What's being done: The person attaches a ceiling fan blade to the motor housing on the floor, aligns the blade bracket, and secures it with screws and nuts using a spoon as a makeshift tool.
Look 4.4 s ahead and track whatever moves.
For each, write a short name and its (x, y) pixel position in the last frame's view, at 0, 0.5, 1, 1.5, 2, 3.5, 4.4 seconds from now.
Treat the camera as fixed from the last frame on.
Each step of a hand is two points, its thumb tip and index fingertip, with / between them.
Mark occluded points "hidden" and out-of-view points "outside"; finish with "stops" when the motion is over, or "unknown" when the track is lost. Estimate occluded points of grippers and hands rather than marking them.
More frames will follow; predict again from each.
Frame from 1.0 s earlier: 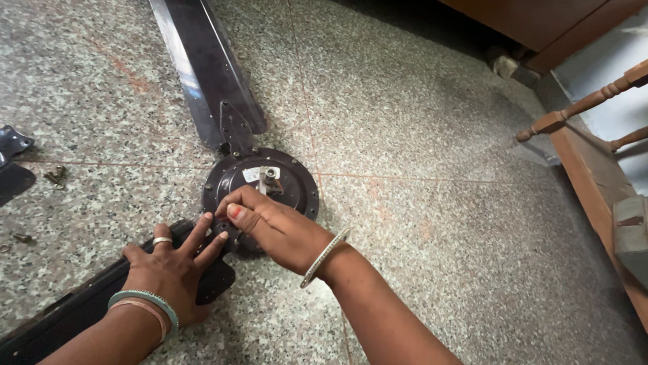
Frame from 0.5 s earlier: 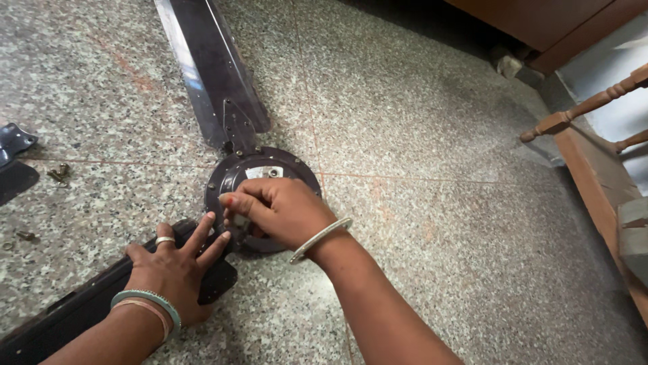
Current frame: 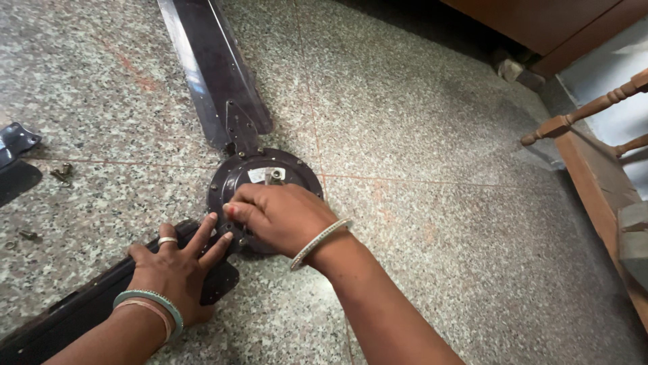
metal spoon: (229, 222) (244, 225) (246, 217) (232, 195) hidden (246, 217) (245, 223)
right hand: (233, 209)/(238, 215) (241, 201)/(247, 199) (217, 225)/(248, 225) (225, 202)/(239, 201) (231, 193)/(245, 208) (246, 223)/(253, 197) (245, 231)/(249, 208)

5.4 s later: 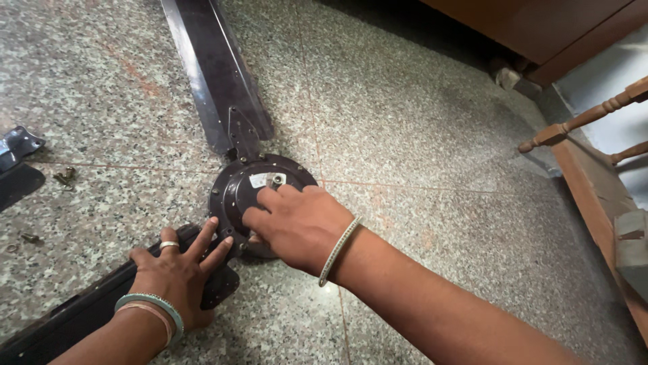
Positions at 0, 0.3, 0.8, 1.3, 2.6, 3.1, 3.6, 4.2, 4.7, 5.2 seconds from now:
metal spoon: (251, 235) (253, 233) (256, 229) (259, 224) hidden hidden hidden hidden hidden hidden
right hand: (258, 244)/(259, 227) (254, 234)/(261, 234) (224, 240)/(250, 222) (235, 249)/(262, 232) (227, 251)/(224, 209) (255, 250)/(244, 221) (235, 237)/(249, 211) (206, 243)/(216, 230) (225, 230)/(245, 240) (220, 194)/(235, 235)

